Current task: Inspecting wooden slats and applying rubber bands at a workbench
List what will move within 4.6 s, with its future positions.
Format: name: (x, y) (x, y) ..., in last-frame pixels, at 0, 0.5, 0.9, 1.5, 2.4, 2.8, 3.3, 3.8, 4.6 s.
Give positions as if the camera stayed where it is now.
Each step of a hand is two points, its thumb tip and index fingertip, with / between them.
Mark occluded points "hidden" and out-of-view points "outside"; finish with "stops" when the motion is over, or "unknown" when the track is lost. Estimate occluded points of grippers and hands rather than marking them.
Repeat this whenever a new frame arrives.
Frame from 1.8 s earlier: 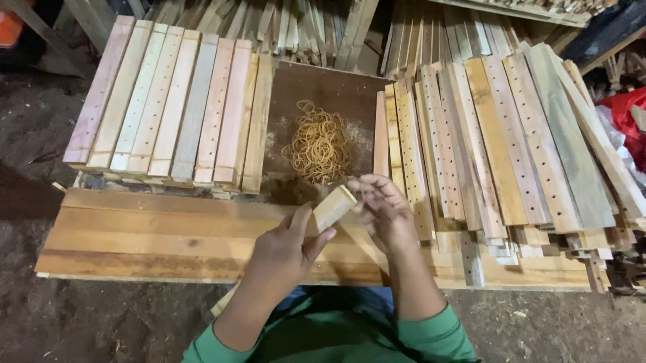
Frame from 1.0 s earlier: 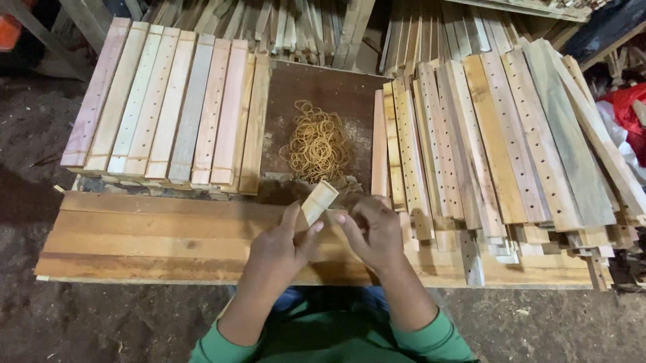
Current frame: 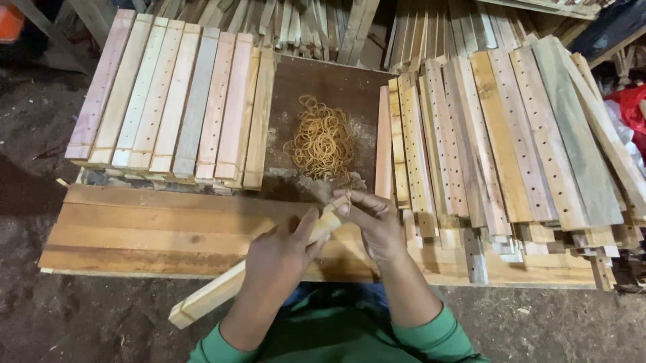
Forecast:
yellowish wooden slat bundle: (271, 256) (323, 245) (335, 249) (333, 238) (250, 112) (248, 110) (249, 111) (253, 113) (255, 112)
tan rubber band: (338, 207) (375, 180) (381, 178) (369, 169) hidden hidden hidden hidden hidden
left hand: (324, 241)/(315, 212) (334, 245)/(321, 218) (338, 252)/(323, 264) (335, 244)/(333, 247) (259, 181)/(240, 172) (258, 182)/(235, 180) (253, 189)/(234, 185) (251, 186)/(233, 185) (281, 199)/(267, 197)
right hand: (339, 209)/(338, 194) (377, 176)/(367, 177) (380, 184)/(370, 176) (387, 185)/(359, 175) (253, 97)/(265, 86) (247, 104)/(260, 97) (249, 59)/(253, 33) (241, 41)/(241, 44) (367, 210)/(382, 196)

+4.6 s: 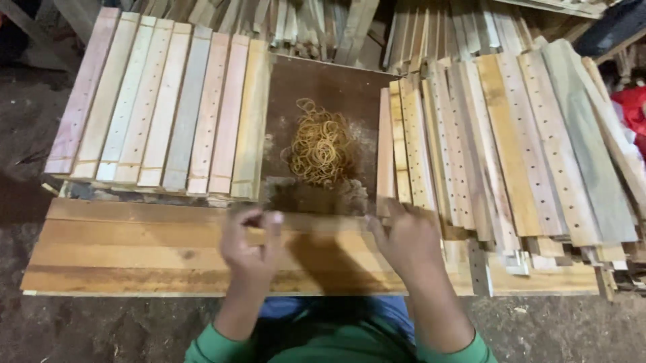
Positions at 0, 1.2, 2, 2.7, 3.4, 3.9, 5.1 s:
pair of pale drilled slats: (385, 149) (363, 178) (334, 167) (314, 197) (316, 186) (314, 188) (301, 228)
left hand: (278, 213)/(263, 211) (366, 205)/(365, 214) (326, 194)/(352, 196) (304, 179)/(327, 177) (310, 182)/(323, 187) (307, 183)/(324, 184) (299, 196)/(308, 197)
right hand: (368, 221)/(384, 206) (515, 227)/(510, 238) (354, 251)/(362, 266) (348, 267)/(333, 262) (334, 278)/(329, 243) (337, 279)/(325, 260) (356, 195)/(352, 186)

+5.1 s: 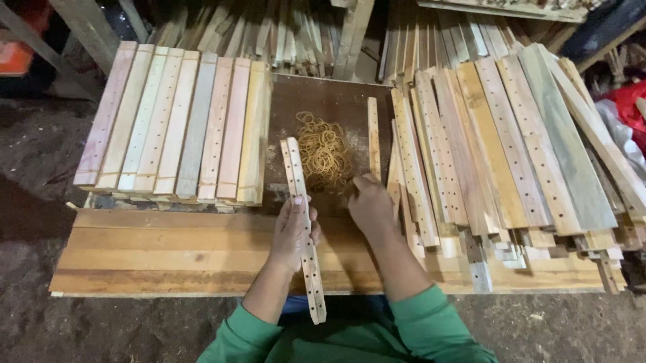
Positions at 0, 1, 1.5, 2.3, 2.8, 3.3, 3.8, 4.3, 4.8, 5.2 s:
pair of pale drilled slats: (304, 228) (311, 234) (312, 236) (312, 235) (313, 236) (314, 235) (314, 238) (324, 249) (329, 262) (329, 263)
tan rubber band: hidden (340, 210) (337, 219) (339, 223) (339, 221) (338, 223) (343, 229) (372, 200) (396, 198) (395, 197)
left hand: (301, 198)/(309, 200) (330, 222)/(319, 211) (339, 226)/(323, 209) (331, 227)/(319, 210) (335, 231)/(327, 214) (332, 231)/(324, 214) (334, 234)/(328, 216) (352, 242)/(336, 218) (346, 246)/(337, 260) (349, 246)/(339, 262)
right hand: (356, 197)/(351, 189) (352, 209)/(345, 213) (342, 220)/(340, 220) (346, 216)/(344, 224) (344, 213)/(337, 208) (342, 221)/(339, 224) (351, 220)/(347, 229) (380, 199)/(366, 179) (393, 188)/(372, 173) (387, 188)/(371, 175)

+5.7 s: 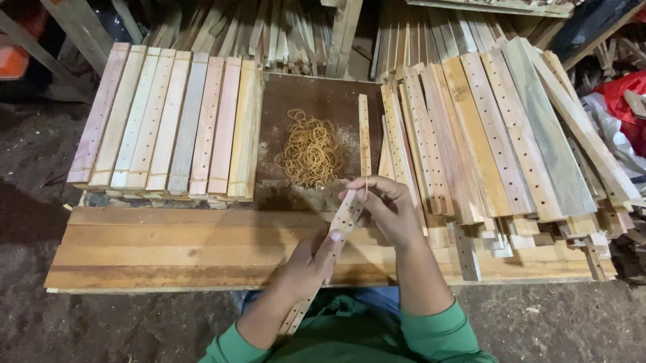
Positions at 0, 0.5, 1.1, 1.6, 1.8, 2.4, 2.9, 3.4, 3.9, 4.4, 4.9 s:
pair of pale drilled slats: (321, 259) (323, 263) (311, 253) (308, 257) (313, 262) (321, 262) (339, 232) (249, 234) (263, 250) (311, 249) (318, 249)
tan rubber band: (364, 189) (359, 205) (346, 198) (355, 188) (350, 205) (359, 207) (404, 184) (343, 220) (326, 308) (335, 325) (338, 329)
tan rubber band: hidden hidden hidden hidden hidden hidden hidden hidden (332, 171) (326, 193) (331, 194)
left hand: (337, 233)/(335, 257) (343, 240)/(350, 236) (319, 221)/(328, 230) (333, 233)/(322, 241) (342, 239)/(328, 253) (343, 240)/(346, 230) (338, 273)/(332, 231) (189, 235)/(201, 218) (224, 198)/(246, 207) (330, 197)/(311, 184) (331, 206)/(321, 196)
right hand: (357, 192)/(349, 187) (355, 209)/(344, 207) (406, 198)/(400, 199) (343, 200)/(347, 176) (350, 198)/(346, 195) (348, 217)/(347, 189) (405, 184)/(402, 169) (361, 213)/(352, 217) (332, 176)/(328, 167) (324, 195)/(325, 192) (355, 183)/(352, 176)

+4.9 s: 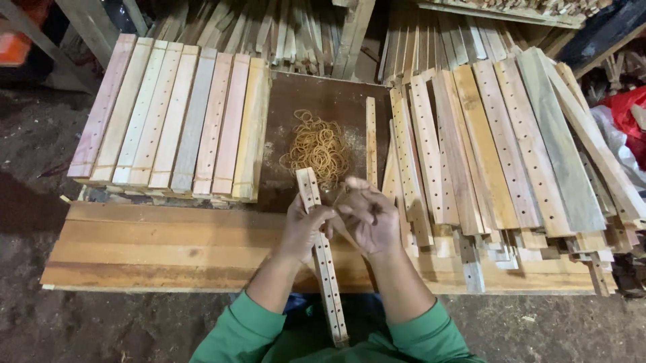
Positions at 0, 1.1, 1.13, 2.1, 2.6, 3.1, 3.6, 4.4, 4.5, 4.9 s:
pair of pale drilled slats: (322, 255) (310, 249) (309, 249) (322, 251) (337, 241) (355, 229) (319, 180) (95, 96) (98, 95) (99, 92)
tan rubber band: (338, 200) (342, 191) (344, 191) (351, 188) (371, 173) (399, 156) (354, 109) hidden hidden hidden
left hand: (337, 211)/(327, 200) (348, 206)/(326, 213) (348, 208)/(326, 216) (354, 238)/(352, 220) (365, 238)/(343, 258) (343, 259)/(345, 249) (310, 260)/(279, 223) (94, 146)/(91, 143) (99, 144)/(91, 139) (102, 145)/(90, 151)
right hand: (363, 190)/(361, 183) (391, 190)/(388, 184) (387, 193)/(381, 180) (342, 205)/(332, 175) (372, 178)/(363, 158) (394, 161)/(391, 153) (326, 169)/(323, 179) (165, 185)/(167, 162) (170, 187)/(175, 166) (193, 220)/(187, 202)

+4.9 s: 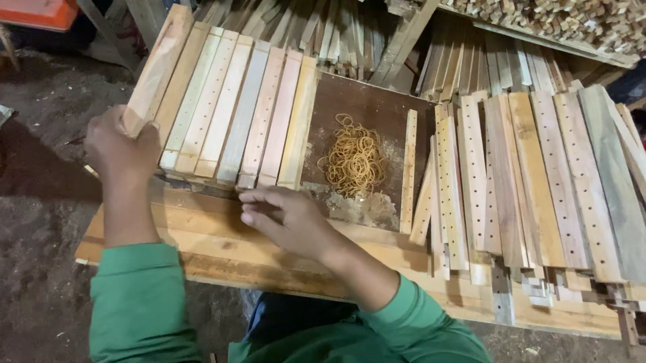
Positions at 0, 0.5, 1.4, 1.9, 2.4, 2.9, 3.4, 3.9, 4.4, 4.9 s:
pair of peach wooden slats: hidden hidden (456, 187) (411, 201) (397, 187) (394, 167) (382, 197) (381, 198) (352, 203) (345, 227)
left hand: (149, 126)/(137, 131) (208, 146)/(179, 135) (440, 236)/(426, 213) (430, 219)/(429, 225) (390, 196)/(401, 199) (392, 198)/(392, 189) (393, 192)/(390, 188) (392, 192)/(392, 189) (358, 189)/(362, 185) (357, 201)/(354, 213)
right hand: (246, 217)/(239, 198) (411, 231)/(419, 239) (462, 245)/(468, 243) (486, 226)/(507, 219) (468, 238)/(480, 232) (398, 248)/(405, 218) (392, 271)/(394, 234) (385, 295)/(391, 239) (367, 301)/(370, 254) (378, 189)/(379, 185)

